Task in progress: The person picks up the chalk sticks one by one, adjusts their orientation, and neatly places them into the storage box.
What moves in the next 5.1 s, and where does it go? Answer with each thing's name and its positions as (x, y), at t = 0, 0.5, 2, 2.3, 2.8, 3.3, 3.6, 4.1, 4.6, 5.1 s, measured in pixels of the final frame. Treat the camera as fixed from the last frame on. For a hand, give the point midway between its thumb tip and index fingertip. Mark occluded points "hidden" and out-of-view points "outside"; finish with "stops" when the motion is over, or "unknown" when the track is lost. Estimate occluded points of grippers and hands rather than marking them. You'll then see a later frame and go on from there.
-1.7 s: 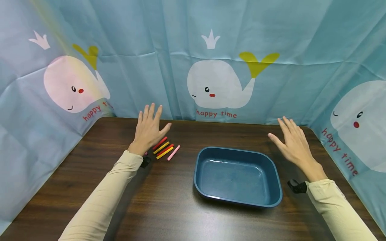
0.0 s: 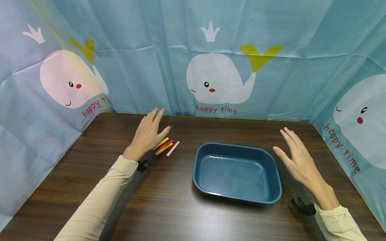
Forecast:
light pink chalk stick: (173, 149) (173, 149) (173, 149) (173, 149) (173, 149) (175, 147) (175, 146) (176, 147) (178, 147) (183, 146)
left hand: (162, 119) (162, 121) (168, 132) (170, 135) (172, 143) (173, 148) (172, 150) (171, 149) (172, 150) (177, 150)
right hand: (276, 139) (273, 144) (263, 161) stops

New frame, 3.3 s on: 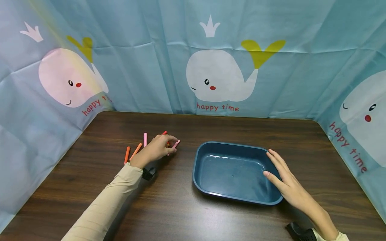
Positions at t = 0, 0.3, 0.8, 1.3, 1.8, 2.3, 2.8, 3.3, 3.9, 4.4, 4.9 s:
light pink chalk stick: (175, 146) (175, 146) (176, 146) (178, 147) (182, 145) (190, 146) (202, 148) (209, 154) (216, 158) (220, 161) (222, 170)
left hand: (173, 147) (171, 149) (171, 148) (172, 149) (177, 149) (187, 148) (198, 151) (205, 157) (212, 161) (217, 164) (219, 173)

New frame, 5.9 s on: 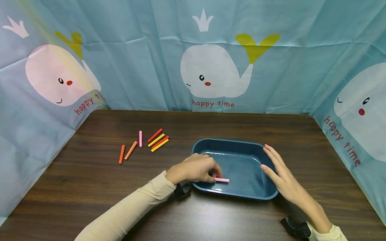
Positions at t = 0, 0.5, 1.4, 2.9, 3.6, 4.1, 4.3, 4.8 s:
left hand: (215, 182) (214, 186) (216, 184) (198, 151) (183, 146) (170, 142) (166, 142) (155, 139)

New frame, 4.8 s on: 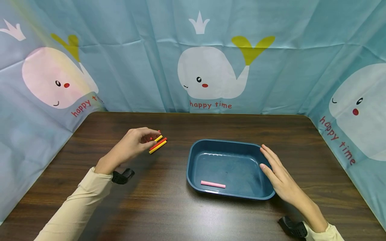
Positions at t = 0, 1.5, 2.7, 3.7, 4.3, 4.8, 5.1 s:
bright pink chalk stick: hidden (138, 141) (142, 141) (149, 135) (159, 136) (169, 142) (179, 145)
left hand: (152, 140) (135, 137) (137, 140) (142, 137) (153, 138) (163, 145) (173, 148)

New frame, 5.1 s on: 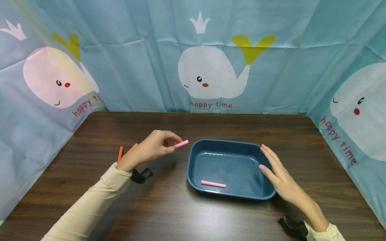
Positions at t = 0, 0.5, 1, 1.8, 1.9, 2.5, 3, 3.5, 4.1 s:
bright pink chalk stick: (179, 145) (199, 153) (211, 161) (219, 173) (219, 174) (218, 179) (217, 181) stops
left hand: (173, 147) (195, 155) (205, 163) (216, 174) (216, 176) (215, 182) (213, 183) (216, 178) (209, 166)

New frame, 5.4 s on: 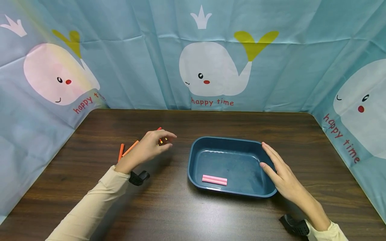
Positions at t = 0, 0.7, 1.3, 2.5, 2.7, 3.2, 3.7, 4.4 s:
yellow chalk stick: hidden (161, 142) (162, 147) (175, 142) (177, 143) (190, 144) (199, 147) (210, 153)
left hand: (170, 143) (156, 144) (158, 149) (169, 144) (171, 144) (185, 147) (195, 149) (206, 154)

